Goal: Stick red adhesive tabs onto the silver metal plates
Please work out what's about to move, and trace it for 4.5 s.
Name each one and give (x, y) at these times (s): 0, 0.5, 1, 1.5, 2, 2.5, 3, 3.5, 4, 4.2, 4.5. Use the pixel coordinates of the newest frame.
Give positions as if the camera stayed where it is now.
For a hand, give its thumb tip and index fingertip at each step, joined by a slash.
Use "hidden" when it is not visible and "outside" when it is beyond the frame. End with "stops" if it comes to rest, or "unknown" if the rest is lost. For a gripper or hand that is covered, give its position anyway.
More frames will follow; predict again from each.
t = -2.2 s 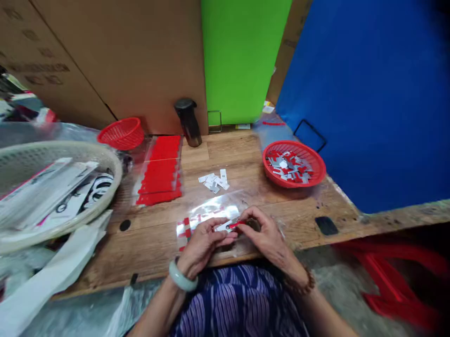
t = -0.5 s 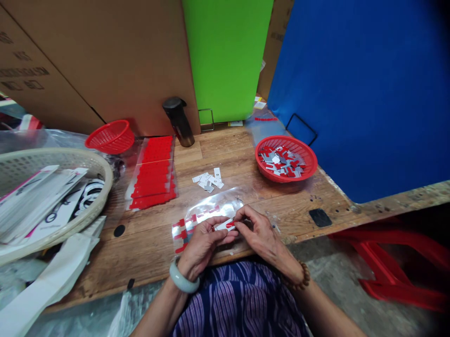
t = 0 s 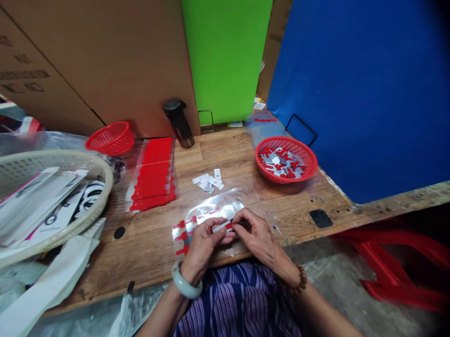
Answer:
silver metal plate: (222, 227) (221, 225) (222, 226) (221, 226) (219, 227) (219, 227) (216, 226) stops
red adhesive tab: (229, 226) (228, 225) (229, 225) (228, 226) (227, 226) (229, 223) (224, 223) stops
left hand: (232, 227)/(226, 221) (230, 227)/(225, 220) (230, 229)/(226, 221) (230, 229)/(225, 221) (227, 229)/(223, 221) (226, 229)/(223, 221) (224, 227)/(220, 221) stops
right hand: (237, 225)/(236, 227) (237, 225)/(234, 227) (238, 223)/(232, 224) (237, 224)/(231, 224) (236, 220)/(230, 206) (228, 228)/(228, 223) (227, 221)/(229, 227) (224, 224)/(226, 224) (223, 221)/(224, 226) (223, 221)/(224, 227) (227, 215)/(224, 226)

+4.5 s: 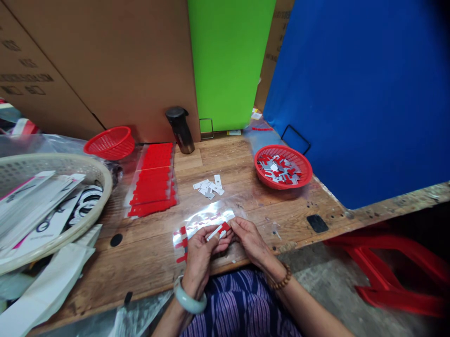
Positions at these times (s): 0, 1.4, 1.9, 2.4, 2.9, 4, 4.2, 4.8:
silver metal plate: (217, 231) (224, 233) (223, 232) (227, 234) (226, 233) hidden hidden hidden
silver metal plate: hidden hidden hidden hidden hidden hidden (217, 190) (214, 206)
left hand: (224, 232)/(219, 227) (229, 235)/(229, 235) (229, 234)/(225, 230) (231, 237)/(232, 237) (231, 235)/(229, 233) (231, 234)/(226, 229) (228, 235)/(225, 229) (205, 221)/(216, 222)
right hand: (229, 220)/(227, 232) (227, 222)/(229, 231) (227, 220)/(227, 229) (233, 220)/(225, 223) (241, 212)/(225, 216) (233, 190)/(233, 192) (221, 193)/(221, 190) (225, 201)/(224, 203)

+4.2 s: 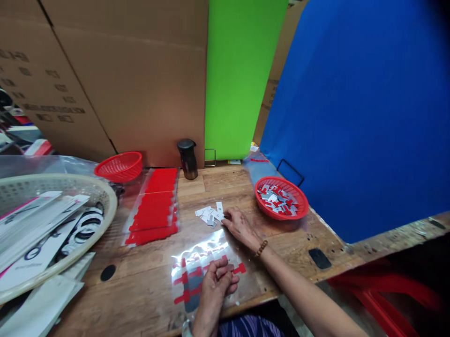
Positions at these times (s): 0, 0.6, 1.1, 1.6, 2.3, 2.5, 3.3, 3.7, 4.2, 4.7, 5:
silver metal plate: (220, 218) (218, 235) (220, 264) (223, 269) (222, 253) (223, 253) (224, 253) (223, 253) (227, 263) (232, 265) (233, 265)
red adhesive tab: (239, 270) (239, 270) (239, 270) (239, 270) (239, 270) (239, 270) (239, 270) (246, 277) (240, 263) stops
left hand: (233, 268)/(227, 262) (210, 252)/(220, 254) (224, 263)/(220, 259) (227, 268)/(226, 261) (225, 256)/(220, 248) (227, 256)/(223, 250) (227, 255)/(224, 250) (227, 254)/(222, 249) (234, 270)/(228, 257) (240, 273)/(233, 259) (241, 272)/(233, 258)
right hand: (224, 221)/(225, 218) (229, 230)/(228, 233) (233, 267)/(226, 255) (239, 271)/(230, 264) (245, 266)/(240, 264) (246, 264)/(244, 268) (247, 268)/(246, 274) (252, 275)/(253, 278) (247, 260)/(248, 263) stops

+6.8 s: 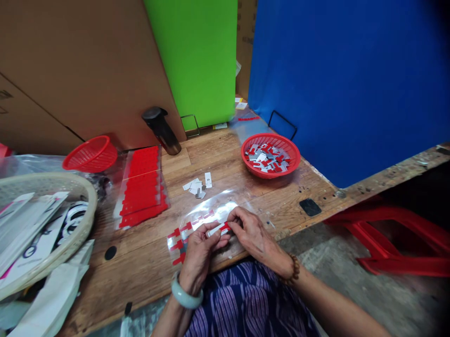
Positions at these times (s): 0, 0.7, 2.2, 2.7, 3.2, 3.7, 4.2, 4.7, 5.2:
silver metal plate: (208, 180) (208, 180) (208, 180) (208, 180) (208, 180) (208, 179) (207, 207) (212, 222) (221, 233)
left hand: (224, 231)/(220, 224) (224, 230)/(218, 225) (222, 232)/(217, 226) (220, 232)/(220, 227) (215, 225)/(213, 219) (218, 223)/(217, 218) (202, 214)/(214, 213) (211, 222)/(215, 224) (220, 230)/(222, 233)
right hand: (233, 223)/(230, 226) (232, 224)/(229, 227) (225, 223)/(226, 228) (227, 227)/(234, 233) (222, 186)/(222, 187) (208, 183)/(207, 177) (211, 198)/(207, 202) (222, 220)/(220, 209) (227, 228)/(223, 221)

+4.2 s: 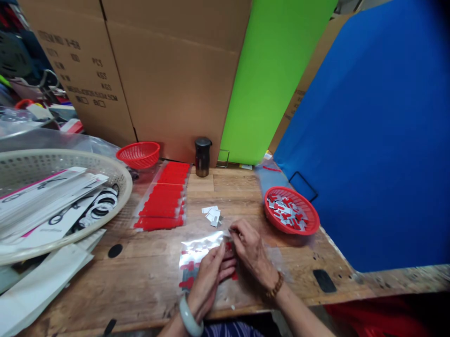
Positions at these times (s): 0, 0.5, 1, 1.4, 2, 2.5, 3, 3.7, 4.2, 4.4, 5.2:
silver metal plate: (228, 239) (230, 257) (237, 272) (229, 269) (210, 244) (210, 244) (209, 244) (225, 257) (229, 260) stops
red adhesive tab: hidden hidden hidden hidden hidden hidden (223, 248) (233, 258) stops
left hand: (225, 245)/(232, 248) (231, 257)/(232, 260) (240, 269)/(239, 273) (232, 266)/(231, 265) (213, 246)/(211, 242) (213, 246)/(210, 242) (213, 246)/(211, 242) (230, 265)/(228, 252) (235, 267)/(232, 254) stops
right hand: (234, 232)/(229, 234) (240, 259)/(240, 246) (243, 270)/(240, 261) (240, 267)/(237, 250) (233, 245)/(230, 247) (232, 245)/(228, 247) (231, 252)/(229, 256) (241, 257)/(242, 260) stops

